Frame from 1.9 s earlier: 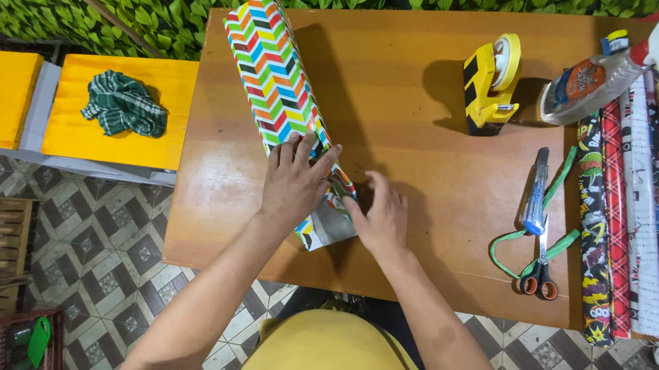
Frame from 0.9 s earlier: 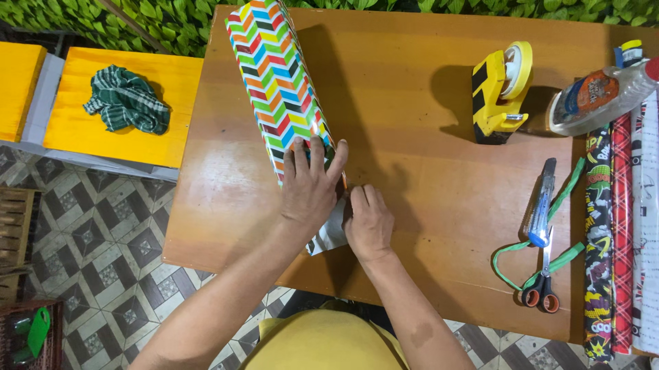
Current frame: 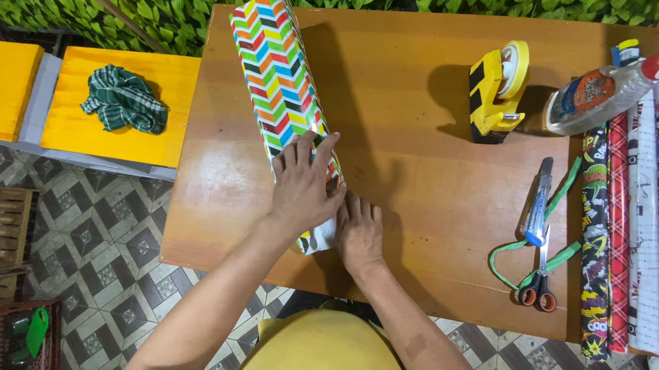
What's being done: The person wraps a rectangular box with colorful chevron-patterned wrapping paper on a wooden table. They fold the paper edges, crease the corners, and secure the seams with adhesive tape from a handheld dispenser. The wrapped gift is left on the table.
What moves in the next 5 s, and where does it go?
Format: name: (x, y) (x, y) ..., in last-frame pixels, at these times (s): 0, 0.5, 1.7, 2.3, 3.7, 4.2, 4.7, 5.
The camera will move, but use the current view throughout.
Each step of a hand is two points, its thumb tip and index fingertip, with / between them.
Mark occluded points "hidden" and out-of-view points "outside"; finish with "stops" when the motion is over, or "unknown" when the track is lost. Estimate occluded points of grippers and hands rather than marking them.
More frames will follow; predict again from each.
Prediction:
box wrapped in colorful chevron paper: (285, 108) (288, 104) (283, 109) (287, 106) (322, 91) (328, 91) stops
left hand: (340, 185)/(332, 133) (334, 195)/(338, 140) (326, 189)/(337, 140) (324, 182)/(331, 141) (318, 220)/(313, 211) (330, 215)/(316, 186) (296, 189)/(286, 183) (295, 183)/(284, 187)
right hand: (344, 214)/(345, 190) (326, 223)/(325, 204) (337, 193)/(344, 170) (335, 192)/(337, 161) (327, 176)/(329, 156) stops

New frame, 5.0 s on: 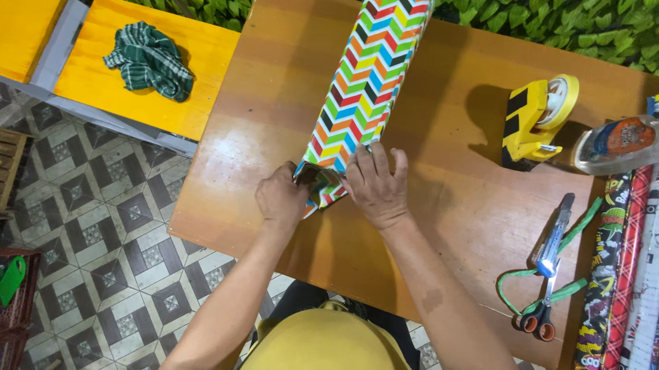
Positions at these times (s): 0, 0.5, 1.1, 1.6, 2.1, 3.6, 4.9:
box wrapped in colorful chevron paper: (366, 87) (377, 86) (382, 84) (381, 77) (384, 74) (382, 74) (334, 72)
left hand: (311, 174)/(299, 176) (322, 174)/(301, 147) (315, 170)/(324, 143) (313, 187)/(309, 168) (323, 197)/(322, 177) (313, 218)/(324, 179) (330, 163)/(335, 137)
right hand: (347, 176)/(355, 158) (345, 175)/(355, 160) (351, 168)/(355, 157) (337, 167)/(325, 144) (333, 170)/(306, 150) (334, 171)/(326, 151) (351, 187)/(359, 185)

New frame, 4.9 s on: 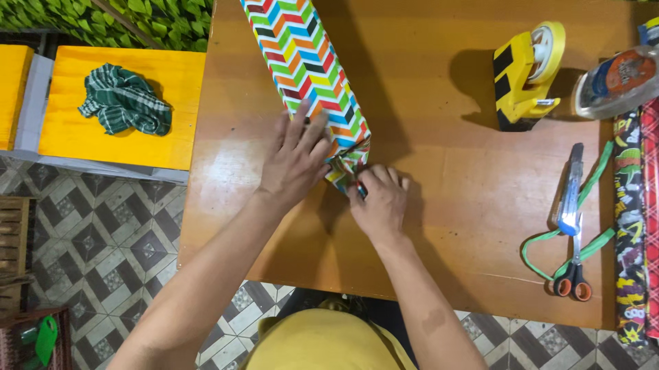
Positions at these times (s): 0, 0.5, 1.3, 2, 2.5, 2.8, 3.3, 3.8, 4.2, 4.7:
box wrapped in colorful chevron paper: (305, 74) (290, 75) (284, 71) (283, 75) (286, 75) (285, 73) (278, 72) (283, 74) (276, 74) (301, 77)
left hand: (325, 166)/(322, 140) (335, 176)/(328, 135) (340, 160)/(329, 136) (339, 154)/(328, 136) (338, 155)/(327, 137) (334, 161)/(329, 137) (341, 162)/(327, 139) (343, 163)/(329, 141) (339, 173)/(343, 156) (346, 190)/(342, 180)
right hand: (352, 185)/(360, 182) (353, 173)/(368, 167) (365, 160)/(367, 155) (361, 185)/(368, 172) (371, 182)/(370, 176) (364, 166)/(366, 166) (350, 170)/(373, 146) (370, 141)/(378, 101) (366, 155)/(369, 121) (367, 166)/(380, 149)

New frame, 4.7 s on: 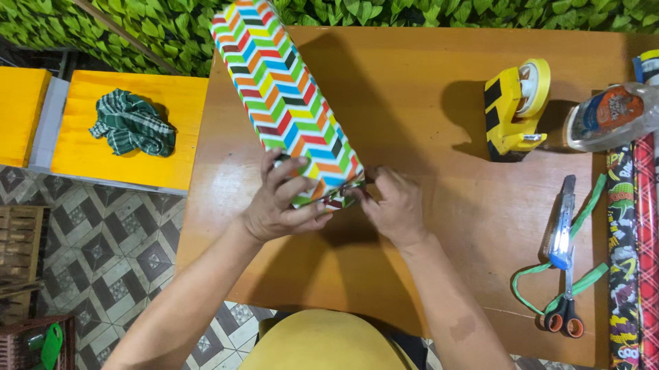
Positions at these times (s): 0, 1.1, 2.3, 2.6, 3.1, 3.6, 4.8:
left hand: (330, 213)/(320, 206) (330, 207)/(323, 197) (321, 208)/(303, 172) (326, 206)/(302, 173) (325, 201)/(301, 171) (321, 209)/(304, 169) (315, 198)/(308, 170)
right hand: (351, 191)/(364, 174) (366, 199)/(365, 178) (344, 197)/(323, 176) (331, 213)/(346, 164) (350, 199)/(355, 158) (351, 192)/(356, 179) (339, 192)/(346, 197)

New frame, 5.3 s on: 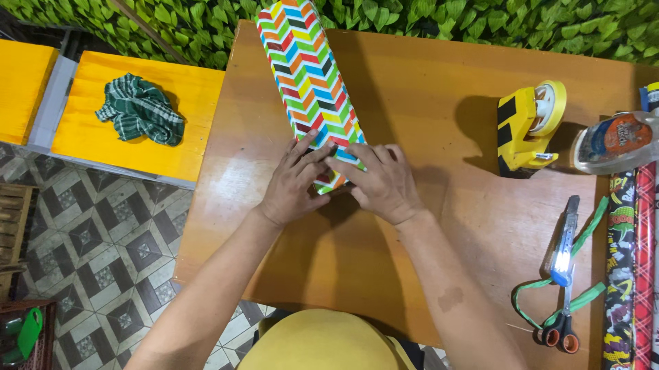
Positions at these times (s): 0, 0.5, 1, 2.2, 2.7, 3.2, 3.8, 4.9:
box wrapped in colorful chevron paper: (311, 95) (354, 83) (361, 85) (357, 86) (356, 85) (355, 87) (356, 86) (352, 83)
left hand: (329, 193)/(327, 164) (339, 182)/(332, 153) (349, 184)/(357, 169) (349, 184)/(354, 163) (341, 183)/(353, 161) (343, 183)/(351, 160) (344, 179)/(351, 155) (341, 178)/(349, 155)
right hand: (357, 188)/(337, 164) (369, 172)/(382, 156) (377, 182)/(380, 159) (379, 181)/(378, 160) (362, 193)/(379, 160) (393, 183)/(411, 159) (537, 139)/(524, 148) (531, 175)/(519, 179)

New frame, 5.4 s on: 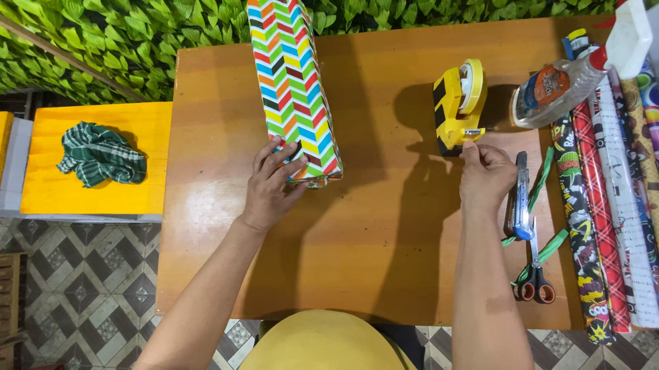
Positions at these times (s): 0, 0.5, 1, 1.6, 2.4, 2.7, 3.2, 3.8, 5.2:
strip of clear adhesive tape: (471, 140) (413, 171) hidden hidden hidden hidden hidden hidden hidden
left hand: (306, 183)/(305, 160) (305, 181)/(306, 158) (294, 181)/(304, 159) (283, 181)/(305, 159) (285, 181)/(305, 159) (297, 171)/(305, 159) (310, 177)/(305, 160) (312, 180)/(306, 160) (304, 173)/(305, 158)
right hand: (469, 145)/(467, 154) (414, 182)/(413, 179) (339, 195)/(329, 195) (338, 188)/(329, 185) (332, 176)/(337, 188) (338, 178)/(340, 189) (344, 185)/(342, 188) (339, 177)/(340, 182) (331, 171)/(323, 165)

